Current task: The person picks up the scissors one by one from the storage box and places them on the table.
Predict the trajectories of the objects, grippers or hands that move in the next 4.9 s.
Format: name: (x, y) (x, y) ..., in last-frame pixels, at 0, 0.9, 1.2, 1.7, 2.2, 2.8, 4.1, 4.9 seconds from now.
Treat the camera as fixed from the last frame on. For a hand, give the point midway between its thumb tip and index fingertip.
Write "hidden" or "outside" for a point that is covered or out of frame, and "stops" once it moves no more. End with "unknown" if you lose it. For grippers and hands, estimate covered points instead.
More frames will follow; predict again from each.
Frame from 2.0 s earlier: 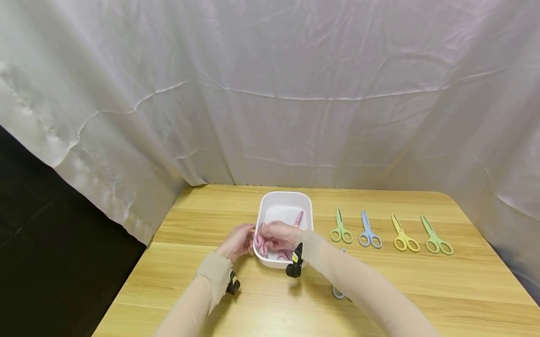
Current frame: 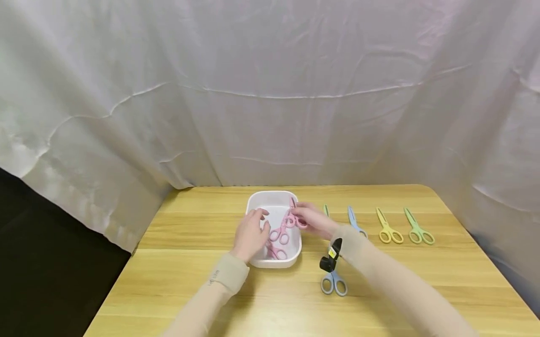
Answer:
pink scissors: (294, 214) (333, 229) (343, 235) (358, 250) (367, 264) (369, 275) (365, 275) (365, 275)
left hand: (270, 219) (298, 257) (297, 255) (294, 258) stops
right hand: (290, 212) (329, 219) (336, 224) (352, 240) (361, 255) (364, 265) stops

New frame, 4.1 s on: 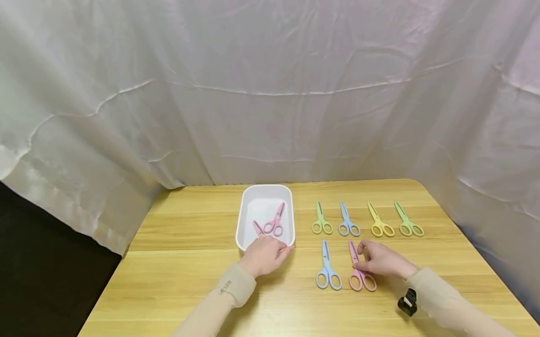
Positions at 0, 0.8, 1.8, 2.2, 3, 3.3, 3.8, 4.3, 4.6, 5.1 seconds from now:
pink scissors: (359, 269) (359, 269) (358, 268) (354, 256) stops
left hand: (286, 255) (288, 254) (289, 247) (262, 212) (244, 209) (245, 214) stops
right hand: (356, 261) (357, 261) (357, 248) (331, 232) (278, 219) (268, 219) (265, 227) (263, 234) stops

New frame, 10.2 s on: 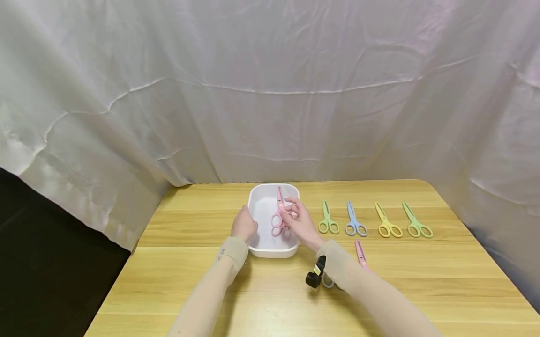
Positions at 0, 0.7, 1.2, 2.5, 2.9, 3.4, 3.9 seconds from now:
pink scissors: (281, 211) (303, 214) (334, 217) (380, 230) (388, 234) (394, 241) (394, 258)
right hand: (284, 206) (309, 209) (341, 213) (380, 227) (386, 228) (392, 236) (393, 251)

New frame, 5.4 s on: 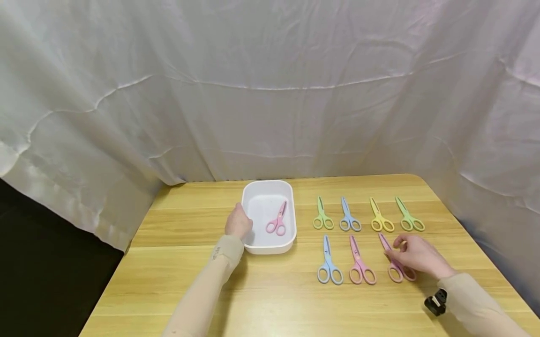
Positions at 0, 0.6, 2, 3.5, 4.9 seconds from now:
right hand: (390, 251) (393, 251) (393, 252) (377, 233) (273, 217)

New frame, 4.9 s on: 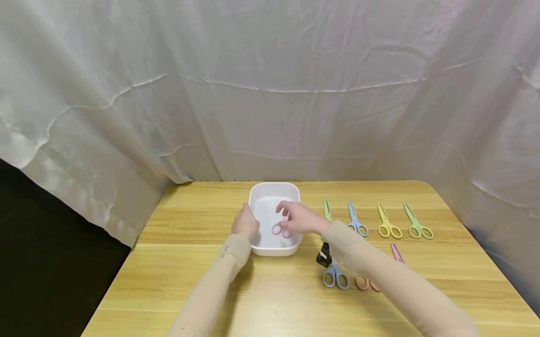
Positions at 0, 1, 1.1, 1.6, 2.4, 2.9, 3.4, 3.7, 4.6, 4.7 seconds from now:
right hand: (280, 219) (278, 222) (277, 224) (278, 229) (282, 235) (284, 238) (283, 241) (280, 239) (274, 233) (273, 231)

